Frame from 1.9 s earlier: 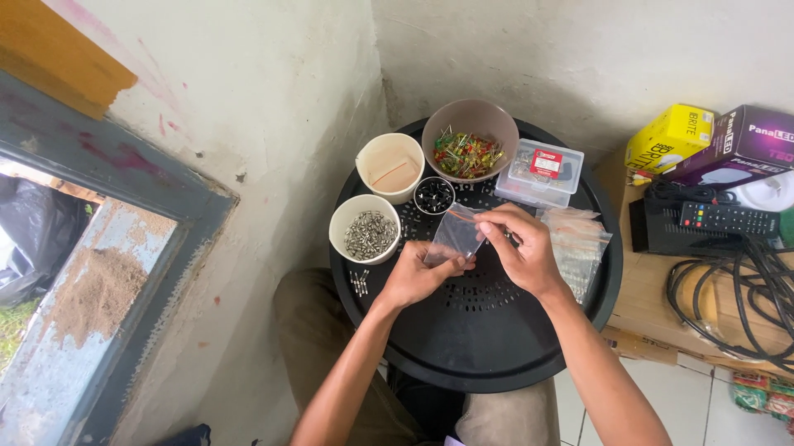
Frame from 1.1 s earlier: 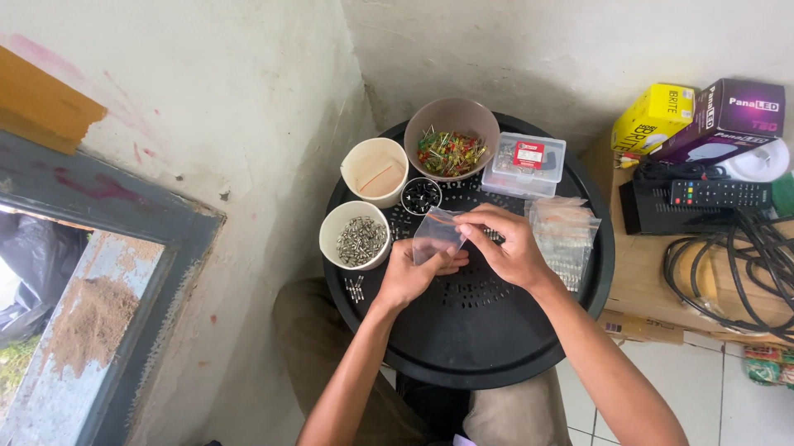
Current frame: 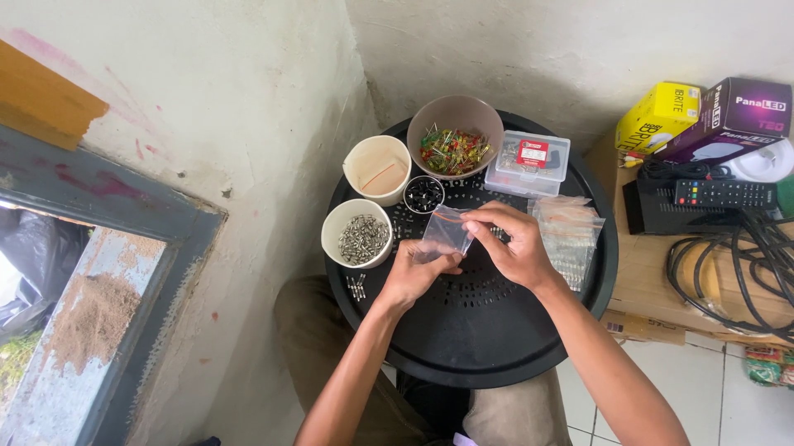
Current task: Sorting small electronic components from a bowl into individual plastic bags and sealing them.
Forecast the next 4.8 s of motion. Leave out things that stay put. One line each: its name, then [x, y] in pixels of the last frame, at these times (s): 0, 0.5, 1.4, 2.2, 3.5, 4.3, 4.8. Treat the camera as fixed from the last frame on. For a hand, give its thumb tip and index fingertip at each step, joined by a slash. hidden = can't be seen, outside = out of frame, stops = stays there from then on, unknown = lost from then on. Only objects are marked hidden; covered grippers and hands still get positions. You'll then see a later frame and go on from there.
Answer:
small clear zip bag: [447, 234] [447, 238] [445, 237] [448, 250] [452, 319] [441, 259] [440, 258]
small metal component: hidden hidden hidden hidden hidden [470, 225] [454, 238]
left hand: [459, 258]/[460, 254] [458, 265]/[460, 254] [462, 264]/[459, 257] [467, 273]/[464, 251] [444, 337]/[466, 333] [450, 265]/[463, 264] [449, 252]/[460, 254]
right hand: [470, 220]/[460, 217] [472, 219]/[462, 216] [468, 225]/[460, 222] [466, 227]/[457, 228] [401, 243]/[398, 229] [474, 235]/[476, 221] [460, 238]/[457, 237]

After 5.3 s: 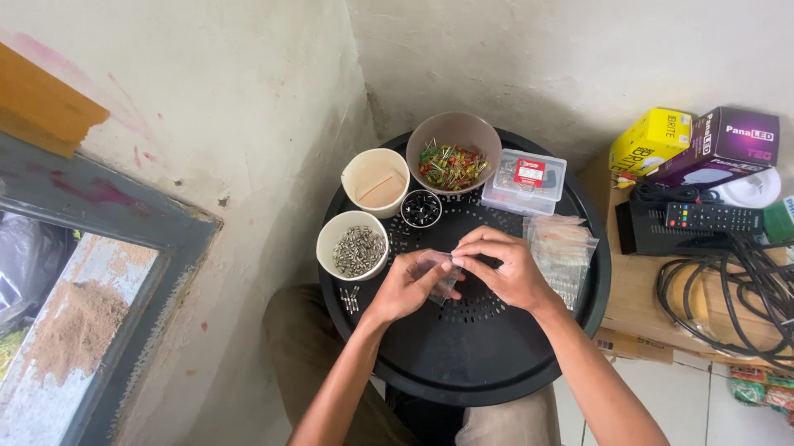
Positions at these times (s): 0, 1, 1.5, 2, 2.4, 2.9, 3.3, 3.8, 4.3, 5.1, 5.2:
small clear zip bag: [437, 275] [441, 285] [441, 275] [441, 272] [441, 270] [448, 259] [449, 251] [450, 258] [448, 262] stops
left hand: [449, 268]/[457, 271] [457, 278]/[462, 282] [441, 262]/[460, 265] [442, 260]/[459, 266] [442, 259]/[458, 272] [451, 287]/[462, 263] [455, 283]/[459, 254] [462, 288]/[462, 270] [450, 277]/[456, 264] [456, 288]/[455, 262] [458, 290]/[456, 263]
right hand: [457, 259]/[452, 258] [462, 272]/[456, 271] [461, 262]/[455, 257] [458, 262]/[454, 257] [458, 264]/[454, 269] [468, 250]/[464, 260] [466, 262]/[466, 244] [467, 267]/[468, 252] [463, 268]/[460, 254] [462, 277]/[470, 263] [460, 280]/[470, 263]

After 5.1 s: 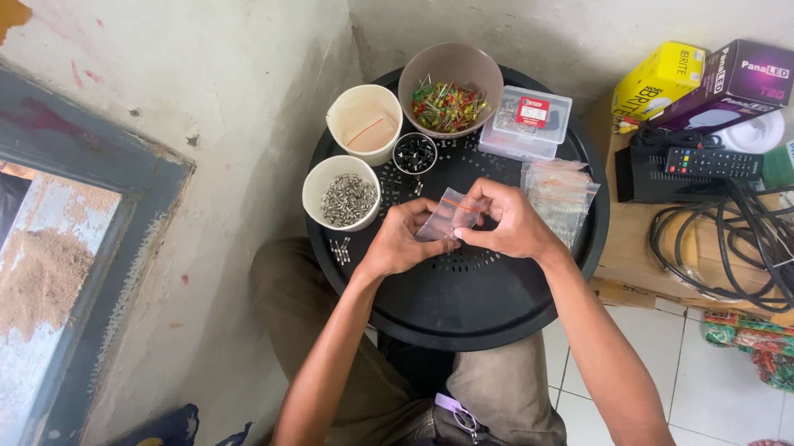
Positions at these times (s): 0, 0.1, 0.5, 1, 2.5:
left hand: [451, 245]/[451, 218] [454, 247]/[452, 218] [450, 237]/[450, 229] [447, 245]/[455, 224] [437, 248]/[435, 235]
right hand: [459, 233]/[467, 218] [456, 236]/[468, 218] [461, 221]/[462, 203] [463, 217]/[463, 193] [460, 246]/[449, 185]

